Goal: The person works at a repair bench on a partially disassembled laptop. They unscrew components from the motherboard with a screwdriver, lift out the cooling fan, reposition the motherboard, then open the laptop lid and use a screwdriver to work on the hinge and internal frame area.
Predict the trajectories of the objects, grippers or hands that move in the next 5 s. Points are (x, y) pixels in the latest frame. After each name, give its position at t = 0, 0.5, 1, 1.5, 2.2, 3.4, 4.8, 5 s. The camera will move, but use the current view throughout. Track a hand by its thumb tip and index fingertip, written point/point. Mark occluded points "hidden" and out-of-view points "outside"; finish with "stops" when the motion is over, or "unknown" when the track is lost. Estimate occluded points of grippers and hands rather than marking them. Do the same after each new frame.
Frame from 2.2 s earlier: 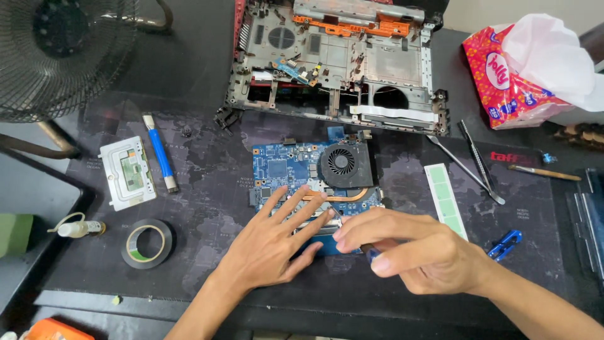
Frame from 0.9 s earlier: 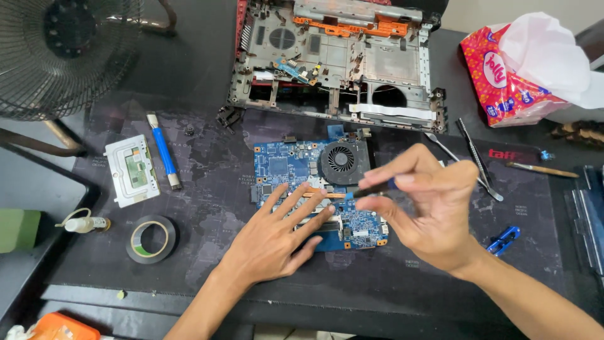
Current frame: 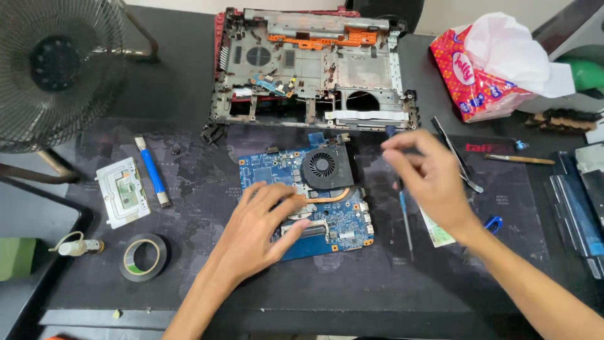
blue and black screwdriver: (401, 195) (389, 221) stops
blue motherboard with cooling fan: (306, 200) (307, 200) (298, 215) (285, 218) (265, 178) (263, 180) (269, 175) (270, 175)
left hand: (305, 227)/(302, 207) (320, 174)/(295, 146) (306, 185)/(280, 162) (291, 184)/(271, 164) (269, 195)/(247, 169) (273, 181)/(250, 172) (280, 184)/(246, 178) (283, 184)/(247, 178)
right hand: (389, 156)/(390, 146) (369, 201)/(367, 179) (348, 224)/(355, 194) (339, 213)/(342, 192) (311, 182)/(296, 144) (305, 176)/(303, 147) (308, 174)/(304, 147) (311, 172)/(304, 146)

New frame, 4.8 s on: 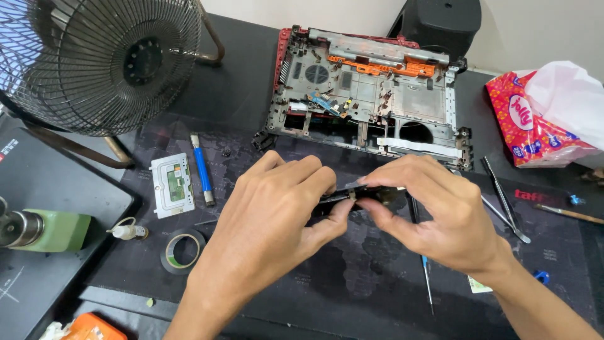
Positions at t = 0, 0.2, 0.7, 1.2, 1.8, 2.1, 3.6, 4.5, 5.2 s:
blue motherboard with cooling fan: (328, 200) (330, 200) (329, 201) (329, 200) (336, 199) (335, 199) (354, 280) (330, 274) (327, 274)
left hand: (347, 213)/(316, 202) (348, 213)/(315, 201) (345, 213)/(316, 203) (344, 212)/(316, 202) (344, 209)/(326, 204) (341, 220)/(327, 200) (375, 233)/(375, 208) (354, 227)/(349, 198) (350, 237)/(343, 209)
right hand: (369, 205)/(373, 180) (372, 204)/(373, 179) (369, 202)/(373, 182) (369, 206)/(371, 181) (363, 210)/(370, 187) (363, 206)/(372, 184) (514, 260)/(511, 250) (408, 175)/(410, 166) (350, 106)/(355, 100)

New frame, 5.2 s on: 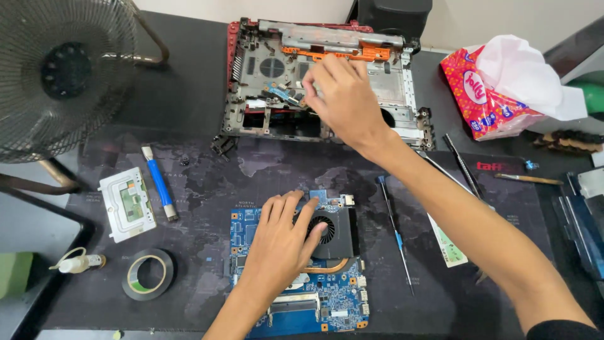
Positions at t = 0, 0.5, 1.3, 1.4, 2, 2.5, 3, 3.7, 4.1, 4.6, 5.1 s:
small ribbon cable connector: (307, 93) (348, 186) (345, 216) (345, 217) (344, 217) (345, 217) (345, 218) (348, 220) (354, 209) hidden hidden
left hand: (323, 228)/(313, 200) (326, 231)/(315, 206) (336, 249)/(329, 219) (336, 250)/(327, 219) (336, 248)/(329, 218) (347, 264)/(332, 218) (353, 283)/(336, 224) (354, 289)/(346, 232) (350, 283)/(342, 222) (346, 281)/(330, 205) (345, 281)/(328, 205)
right hand: (309, 92)/(314, 86) (354, 182)/(349, 177) (347, 206)/(349, 204) (347, 206)/(348, 204) (347, 207)/(348, 206) (347, 209)/(351, 207) (349, 210)/(353, 208) (351, 212)/(351, 210) (366, 231)/(348, 207) (358, 228)/(334, 186) (357, 227)/(333, 185)

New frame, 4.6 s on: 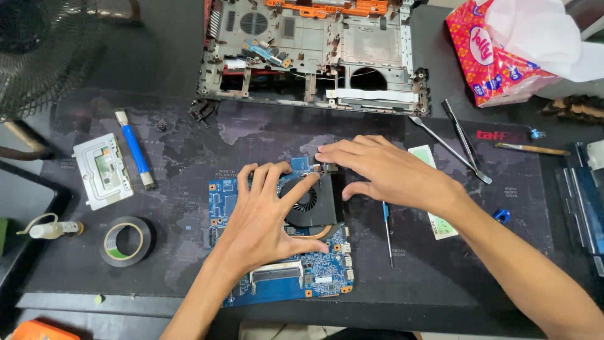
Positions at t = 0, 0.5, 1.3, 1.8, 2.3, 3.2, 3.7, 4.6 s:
blue motherboard with cooling fan: (281, 234) (281, 234) (281, 234) (281, 234) (281, 234) (281, 234) (281, 234) (367, 214)
small ribbon cable connector: hidden hidden (325, 155) (325, 155) (325, 155) (325, 155) (325, 155) (411, 154)
small blue circuit board: (268, 55) (268, 55) (268, 55) (263, 47) (262, 49) (396, 171) stops
left hand: (327, 256)/(312, 176) (326, 256)/(311, 177) (324, 251)/(303, 167) (328, 243)/(306, 169) (323, 243)/(303, 168) (325, 249)/(309, 166) (340, 222)/(304, 149) (429, 190)/(401, 136)
right hand: (344, 201)/(319, 156) (343, 200)/(318, 155) (331, 176)/(322, 137) (270, 58)/(272, 37) (269, 65)/(271, 44) (401, 191)/(410, 166) (392, 216)/(392, 206) (428, 224)/(423, 178)

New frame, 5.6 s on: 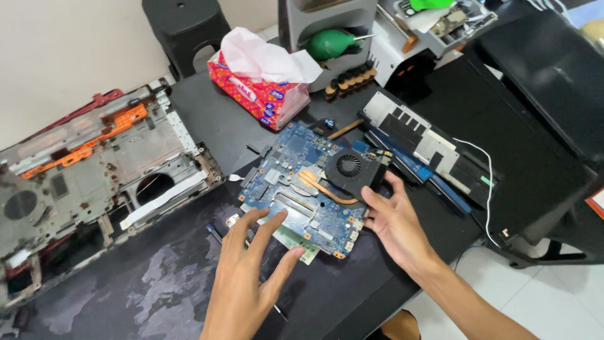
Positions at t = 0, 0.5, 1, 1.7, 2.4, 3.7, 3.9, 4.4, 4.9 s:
blue motherboard with cooling fan: (313, 189) (298, 186) stops
silver and black cover panel: (429, 146) (429, 146) (426, 134) (376, 170) (398, 186) stops
Acer laptop screen: (491, 137) (491, 137) (491, 137) (491, 137) (491, 137) (503, 131) (515, 129) outside (560, 80)
left hand: (298, 252)/(280, 213) (334, 244)/(325, 209) (343, 239)/(344, 203) (366, 227)/(369, 195) (428, 221)/(427, 191) (511, 226)/(507, 189) (507, 227)/(515, 190) (500, 227)/(512, 196) (497, 214)/(460, 184)
right hand: (368, 190)/(373, 171) (400, 190)/(384, 173) (417, 173)/(427, 122) (382, 199)/(389, 156) (503, 182)/(522, 148) (588, 162)/outside outside outside outside

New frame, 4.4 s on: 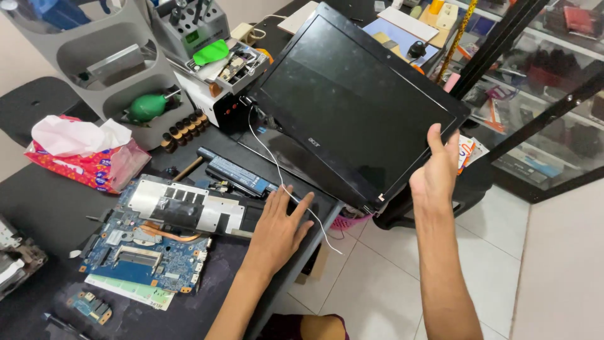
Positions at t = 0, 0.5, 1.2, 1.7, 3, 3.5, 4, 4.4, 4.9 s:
Acer laptop screen: (357, 109) (283, 98) (90, 148) (13, 182) outside outside outside outside outside
laptop bottom chassis: (17, 257) (17, 257) (17, 257) (17, 257) outside outside outside stops
left hand: (311, 222)/(309, 193) (248, 222)/(224, 206) outside/(180, 331) outside outside outside outside unknown
right hand: (435, 124)/(441, 106) (396, 102)/(393, 75) (193, 109)/(188, 76) (82, 155)/(63, 131) outside unknown

